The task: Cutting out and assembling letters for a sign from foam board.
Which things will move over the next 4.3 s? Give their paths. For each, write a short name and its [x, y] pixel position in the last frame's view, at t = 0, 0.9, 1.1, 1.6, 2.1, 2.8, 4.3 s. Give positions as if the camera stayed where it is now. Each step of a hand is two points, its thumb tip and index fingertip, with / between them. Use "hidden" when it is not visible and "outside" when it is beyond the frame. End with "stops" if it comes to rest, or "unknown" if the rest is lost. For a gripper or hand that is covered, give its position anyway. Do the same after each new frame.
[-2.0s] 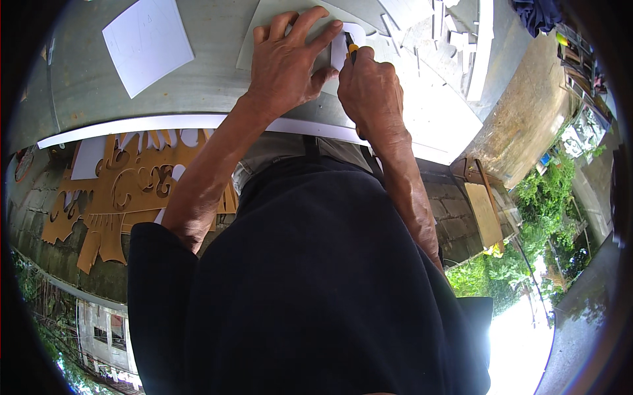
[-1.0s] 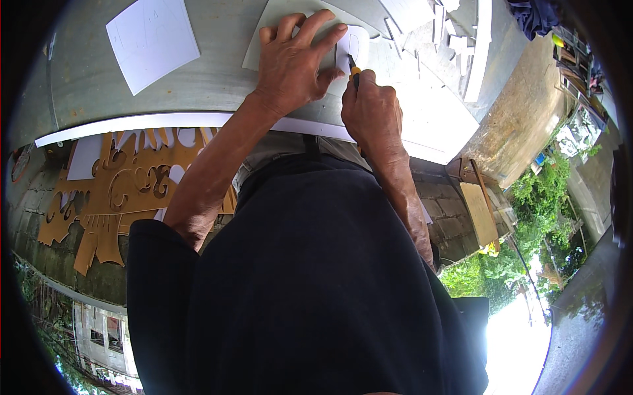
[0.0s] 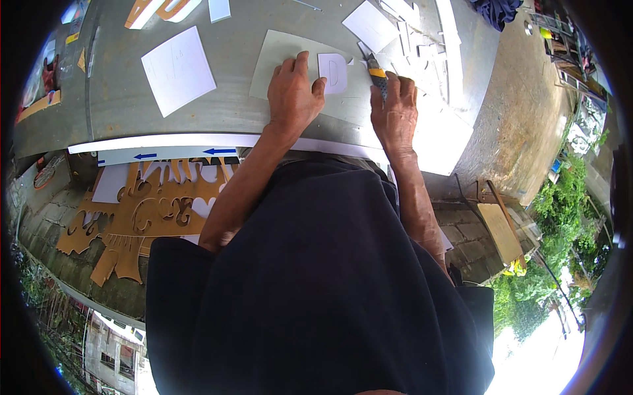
flat white foam letter D: [332, 73] [331, 77] [332, 77] [336, 74] [312, 76] [315, 75] [294, 68]
yellow and black utility knife: [378, 77] [388, 74] [388, 74] [388, 74] [388, 74] [388, 74] [319, 91]
small white foam offcut: [333, 73] [334, 77] [336, 78] [340, 75] [346, 71] [361, 8] hidden
left hand: [323, 85]/[311, 54] [322, 67]/[329, 70] [322, 70]/[329, 68] [325, 65]/[331, 66] [303, 65]/[309, 69] [302, 64]/[308, 63] [287, 74]/[284, 71]
right hand: [372, 87]/[385, 72] [346, 81]/[336, 75] [348, 76]/[337, 75] [345, 75]/[348, 53] [336, 79]/[339, 71] [331, 73]/[319, 80] [314, 116]/[322, 94]

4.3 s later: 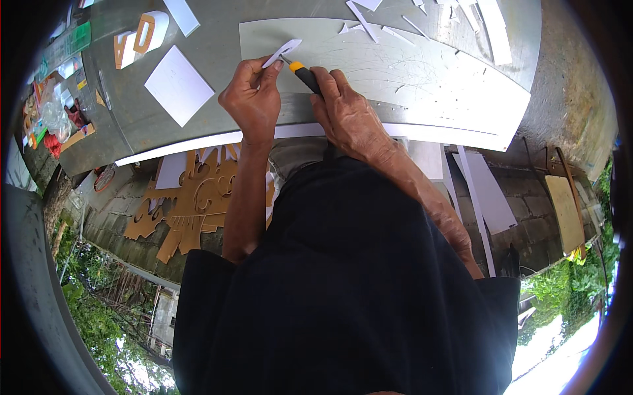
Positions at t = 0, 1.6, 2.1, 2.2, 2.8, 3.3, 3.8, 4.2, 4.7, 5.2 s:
left hand: [277, 62]/[271, 60] [271, 62]/[265, 61] [272, 63]/[267, 61] [273, 63]/[267, 61] [273, 62]/[267, 63] [274, 62]/[268, 62] [273, 61]/[268, 61] [270, 54]/[261, 48] [273, 56]/[267, 53] [276, 57]/[270, 56]
right hand: [315, 102]/[319, 74] [311, 96]/[318, 77] [314, 96]/[319, 75] [314, 97]/[320, 78] [318, 95]/[323, 76] [315, 98]/[323, 82] [312, 93]/[322, 80] [321, 95]/[330, 84] [317, 92]/[326, 83] [316, 92]/[324, 86]

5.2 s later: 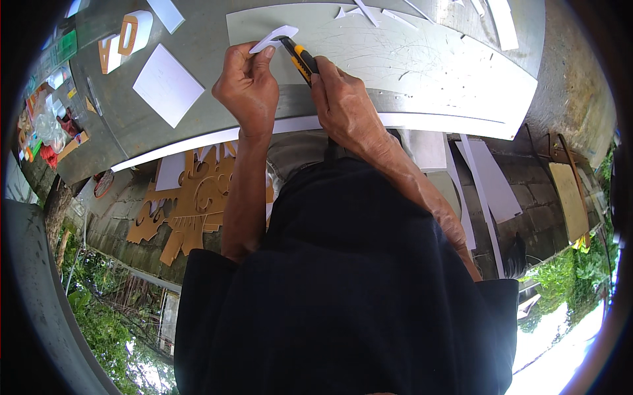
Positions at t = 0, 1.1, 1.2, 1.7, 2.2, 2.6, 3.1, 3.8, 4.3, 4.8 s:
flat white foam letter D: [274, 39] [271, 36] [271, 34] [271, 31] [274, 34] [274, 34] [268, 44] [308, 65] [321, 75] [325, 56]
yellow and black utility knife: [304, 61] [306, 58] [310, 60] [312, 56] [303, 57] [304, 58] [376, 45] [348, 36] [364, 23] [374, 17]
left hand: [267, 47]/[260, 46] [264, 47]/[258, 44] [265, 46]/[258, 42] [263, 41]/[254, 35] [268, 43]/[259, 39] [268, 44]/[259, 39] [257, 47]/[256, 33] [296, 62]/[291, 35] [309, 39]/[323, 21] [272, 57]/[300, 43]
right hand: [313, 82]/[321, 76] [318, 73]/[323, 69] [321, 67]/[323, 68] [321, 78]/[327, 60] [314, 80]/[317, 55] [314, 84]/[322, 64] [384, 58]/[384, 42] [316, 59]/[335, 38] [326, 39]/[330, 26] [340, 30]/[341, 15]

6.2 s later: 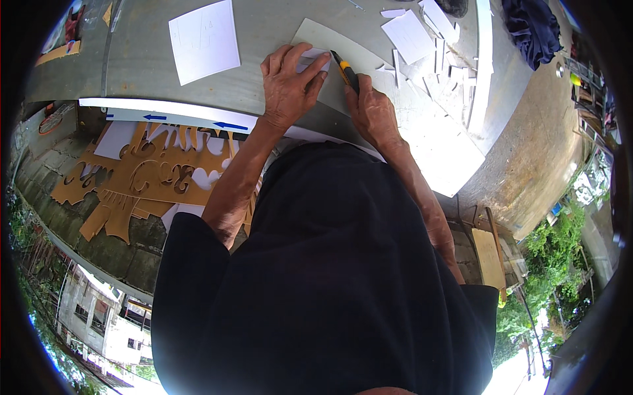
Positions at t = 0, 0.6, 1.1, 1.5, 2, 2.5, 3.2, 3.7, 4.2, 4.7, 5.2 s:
flat white foam letter D: [315, 60] [315, 60] [315, 60] [315, 60] [315, 60] [315, 60] [285, 60] [302, 76] [316, 66] [299, 64] [328, 63]
yellow and black utility knife: [349, 76] [348, 76] [340, 76] [337, 76] [337, 76] [339, 82] [329, 102] [402, 76] [361, 85] [357, 83] [366, 81]
left hand: [322, 75]/[328, 58] [322, 76]/[331, 60] [318, 76]/[327, 60] [317, 77]/[324, 61] [315, 76]/[325, 59] [316, 74]/[325, 60] [288, 61]/[264, 38] [299, 77]/[313, 53] [322, 90]/[320, 48] [309, 85]/[305, 50] [327, 88]/[341, 53]
right hand: [348, 90]/[358, 80] [346, 92]/[357, 84] [343, 95]/[353, 88] [345, 100]/[352, 84] [344, 100]/[352, 84] [349, 105]/[355, 95] [334, 114]/[342, 110] [399, 75]/[397, 80] [358, 99]/[366, 96] [353, 97]/[361, 92] [361, 96]/[370, 90]

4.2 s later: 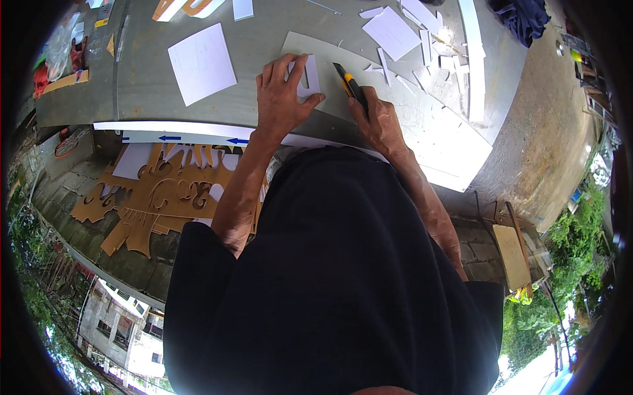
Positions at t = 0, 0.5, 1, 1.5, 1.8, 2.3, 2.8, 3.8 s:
flat white foam letter D: [306, 75] [291, 76] [317, 71] stops
yellow and black utility knife: [353, 88] [350, 87] [359, 84] [349, 81] [348, 81] [342, 83] [341, 84] [362, 97]
left hand: [317, 97]/[308, 58] [304, 95]/[295, 61] [322, 95]/[329, 60] [320, 94]/[331, 61] [321, 95]/[331, 61] [320, 98]/[328, 64] [318, 99]/[327, 64] [317, 94]/[316, 56]
right hand: [352, 102]/[360, 98] [346, 101]/[354, 94] [354, 98]/[363, 92] [346, 93]/[356, 84] [348, 93]/[357, 85] [348, 93]/[357, 85] [349, 93]/[357, 85] [366, 110]/[375, 104]

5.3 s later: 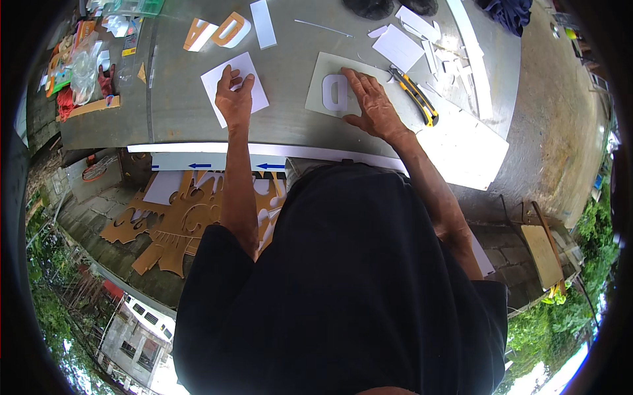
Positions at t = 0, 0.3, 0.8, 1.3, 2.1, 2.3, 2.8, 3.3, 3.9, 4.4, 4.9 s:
flat white foam letter D: [334, 92] [335, 93] [336, 97] [344, 85] [375, 100] [378, 104] [379, 115] [383, 123] [385, 130] [380, 126] [381, 125]
3D letter D with orange face and white sides: [231, 30] [231, 30] [235, 26] [301, 68] [359, 94] [356, 94] [364, 112] [364, 119] stops
left hand: [252, 76]/[231, 66] [242, 74]/[222, 61] [252, 40]/[231, 11] [280, 58]/[298, 42] [332, 75]/[367, 75] [334, 77]/[364, 78] [349, 104]/[375, 93] [357, 116]/[381, 96] [375, 133]/[381, 105] [375, 115]/[381, 107] [375, 118]/[382, 105]
right hand: [347, 118]/[345, 69] [344, 117]/[343, 72] [348, 117]/[347, 75] [368, 75]/[354, 77] [378, 87]/[383, 69] [372, 129]/[381, 85] [365, 152]/[383, 84] [364, 159]/[384, 90] [366, 159]/[389, 96] [362, 159]/[384, 96] [373, 154]/[387, 96]

